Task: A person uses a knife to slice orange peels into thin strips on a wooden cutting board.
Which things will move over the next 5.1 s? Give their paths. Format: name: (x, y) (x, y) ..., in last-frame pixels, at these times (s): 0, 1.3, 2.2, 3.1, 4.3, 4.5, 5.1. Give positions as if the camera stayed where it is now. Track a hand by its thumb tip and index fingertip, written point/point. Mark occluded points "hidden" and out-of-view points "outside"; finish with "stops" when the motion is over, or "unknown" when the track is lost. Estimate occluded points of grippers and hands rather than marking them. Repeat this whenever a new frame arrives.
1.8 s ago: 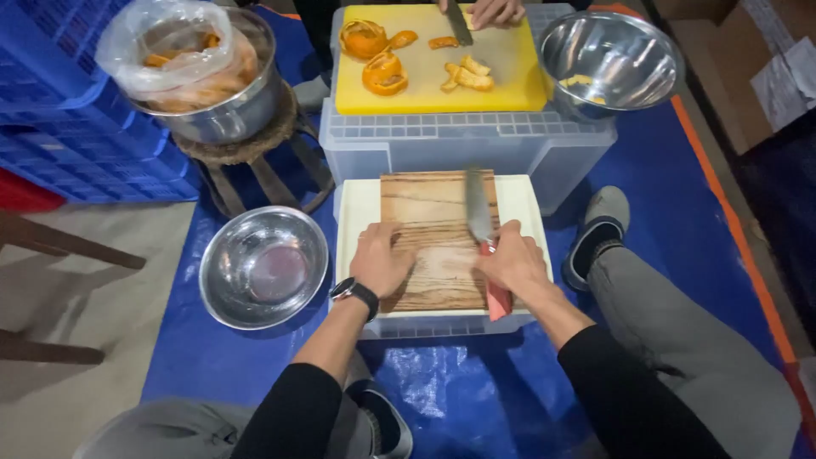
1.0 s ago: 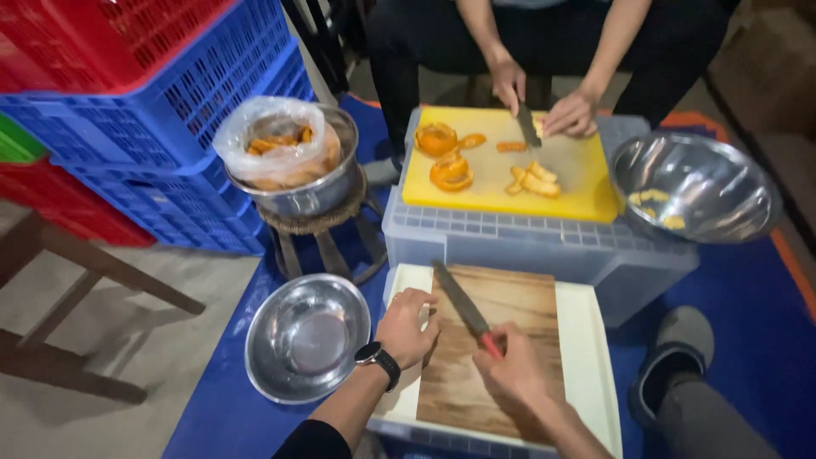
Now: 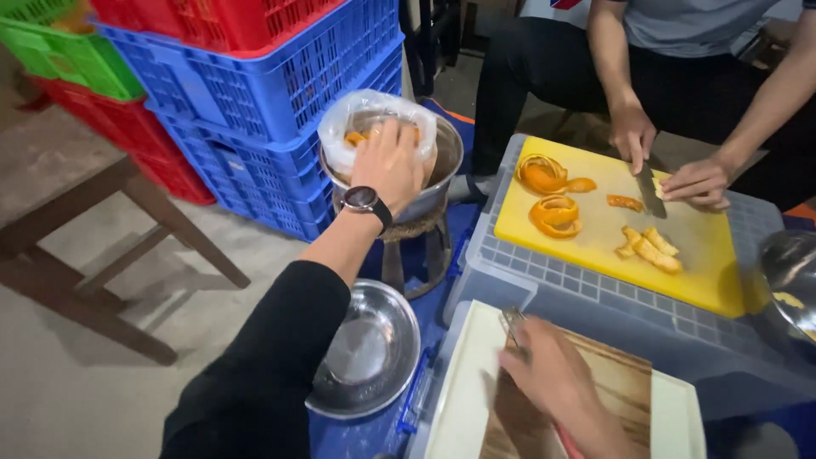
knife with red handle: (533, 382) (556, 418) stops
bunch of curled orange peels: hidden (398, 177) (390, 146) (397, 163) (361, 85) (338, 48) (366, 33)
left hand: (423, 155)/(411, 137) (390, 175)/(389, 177) (393, 143)/(385, 139) (403, 163)/(394, 148) (385, 93)/(357, 74) (367, 41)/(338, 35) (378, 3)/outside
right hand: (504, 353)/(521, 353) (425, 237)/(418, 204) (418, 228)/(412, 192) (409, 212)/(406, 191) (390, 206)/(395, 201) (390, 204)/(395, 184) (393, 181)/(415, 161)

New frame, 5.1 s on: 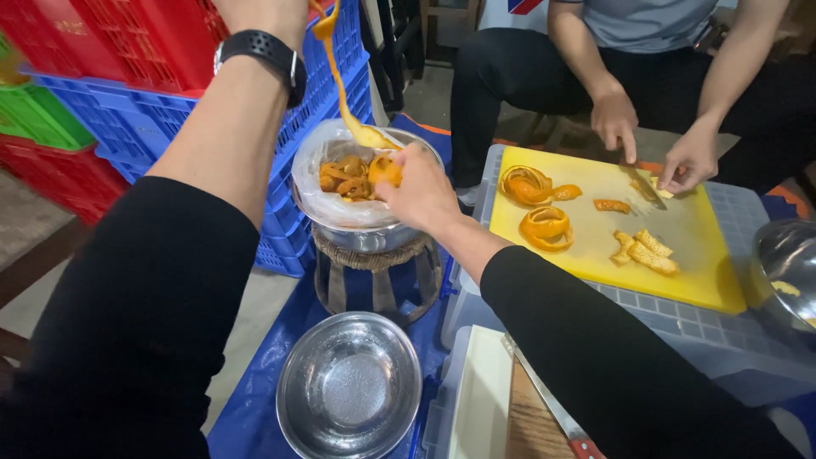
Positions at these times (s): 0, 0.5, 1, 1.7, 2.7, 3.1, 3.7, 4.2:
knife with red handle: (556, 405) (556, 405) (556, 405) (556, 405) (556, 405) (556, 405) (583, 448) outside
bunch of curled orange peels: (326, 32) (353, 24) (356, 46) (622, 339) (636, 439) (646, 440) (651, 443) (600, 357)
left hand: outside (293, 67)/(265, 68) outside (641, 375)/(621, 322) outside/(622, 443) outside/(667, 412) (626, 455)/(637, 428) (596, 397)/(593, 351)
right hand: (370, 188)/(392, 165) (395, 181)/(399, 156) (386, 118)/(405, 84) (631, 377)/(645, 356) (652, 458)/(670, 406) outside/(635, 438) outside outside

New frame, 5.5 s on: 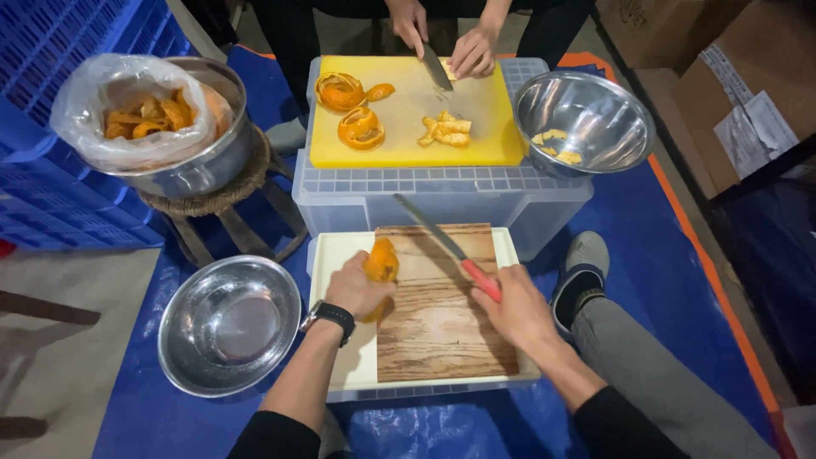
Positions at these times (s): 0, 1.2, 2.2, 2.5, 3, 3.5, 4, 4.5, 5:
knife with red handle: (456, 254) (431, 271) (405, 245) (418, 239) (427, 256) (449, 269) (428, 330) (426, 357) (425, 360)
bunch of curled orange peels: (380, 270) (348, 261) (344, 271) (344, 274) (342, 272) (334, 276) stops
long orange peel strip: hidden hidden (384, 308) (394, 289) (420, 310) (430, 301) (423, 297) (424, 315) (423, 312)
left hand: (399, 291)/(377, 269) (361, 280)/(323, 253) (379, 285)/(369, 281) (387, 300)/(384, 290) (414, 314)/(415, 303) (413, 315)/(397, 309) (404, 310)/(403, 312) (401, 327)/(403, 327) (398, 319)/(403, 315)
right hand: (473, 297)/(491, 289) (454, 307)/(469, 297) (392, 307)/(404, 305) (412, 306)/(424, 293) (435, 321)/(446, 300) (450, 318)/(463, 320) (435, 342)/(436, 357) (435, 366)/(437, 387) (434, 367)/(435, 386)

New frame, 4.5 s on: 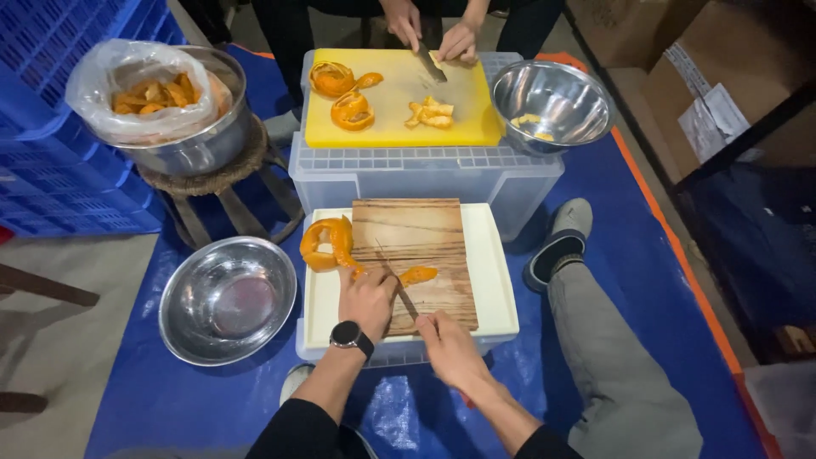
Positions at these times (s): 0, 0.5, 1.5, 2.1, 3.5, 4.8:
long orange peel strip: (411, 275) (409, 276) (424, 270) (416, 268) (419, 268) (428, 263)
left hand: (389, 286)/(392, 288) (387, 282)/(391, 279) (406, 281)/(400, 276) (385, 285)/(385, 279) (373, 287)/(373, 282) (344, 302)/(341, 301)

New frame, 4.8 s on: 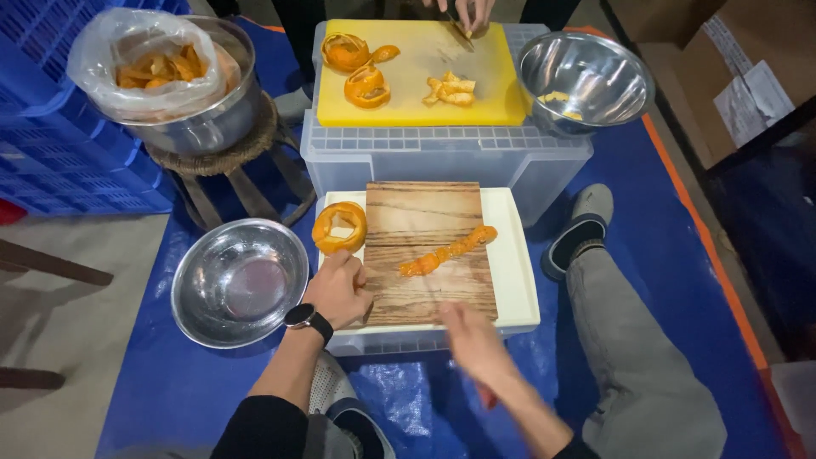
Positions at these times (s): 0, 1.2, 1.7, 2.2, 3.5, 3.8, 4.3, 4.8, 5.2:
knife with red handle: (444, 312) (514, 270) (522, 272) (523, 274) (466, 293) (454, 309) (433, 320) (436, 316) (484, 297)
long orange peel strip: (447, 251) (481, 234) (483, 230) (488, 222) (451, 248) stops
short orange peel strip: hidden (344, 277) (344, 277) (344, 277) (420, 270) (414, 271) (427, 266) (428, 265) (437, 257)
left hand: (358, 290)/(355, 289) (456, 260)/(447, 256) (462, 245)/(459, 230) (476, 222)/(474, 216) (409, 276)/(412, 278) (394, 254)/(401, 255) (408, 277)/(405, 272) (392, 288)/(390, 288) (433, 273)/(425, 271)
right hand: (445, 300)/(434, 319) (517, 270)/(515, 291) (527, 273)/(520, 293) (529, 274)/(524, 293) (470, 299)/(477, 329) (460, 318)/(467, 343) (440, 328)/(443, 354) (440, 322)/(442, 349) (488, 302)/(487, 332)

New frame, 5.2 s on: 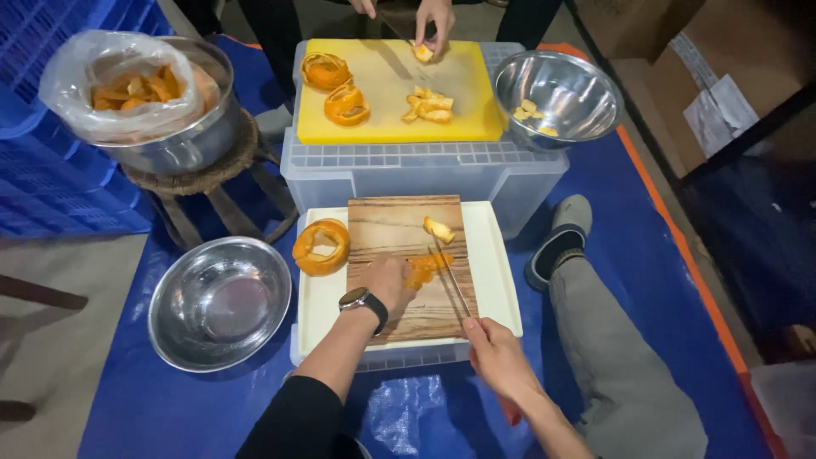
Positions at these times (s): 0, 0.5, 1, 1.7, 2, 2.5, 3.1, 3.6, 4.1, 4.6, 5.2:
knife with red handle: (465, 312) (456, 273) (420, 267) (411, 250) (413, 238) (394, 250) (395, 245) (397, 258) (403, 245) (408, 250) (413, 242)
bunch of curled orange peels: (321, 247) (321, 247) (321, 247) (321, 247) (321, 247) (323, 246) (332, 268) (326, 267) (320, 254) stops
long orange peel strip: (433, 263) (431, 260) (437, 259) (437, 240) stops
curved orange peel strip: hidden hidden hidden hidden hidden hidden (361, 261) (361, 258) (396, 265) (387, 265) (396, 280)
left hand: (415, 289)/(407, 288) (431, 272)/(429, 247) (398, 307)/(388, 297) (408, 340)/(389, 309) (417, 334)/(391, 306) (321, 267)/(324, 265) (386, 260)/(382, 266) (377, 266)/(381, 265) (393, 276)/(389, 253) (389, 275)/(389, 258) (383, 282)/(372, 286)
right hand: (469, 318)/(469, 348) (455, 287)/(460, 298) (424, 297)/(433, 298) (427, 276)/(435, 274) (427, 261)/(436, 258) (397, 277)/(410, 283) (398, 265)/(405, 281) (386, 283)/(404, 286) (390, 279)/(416, 276) (398, 285)/(410, 274) (412, 275)/(422, 276)

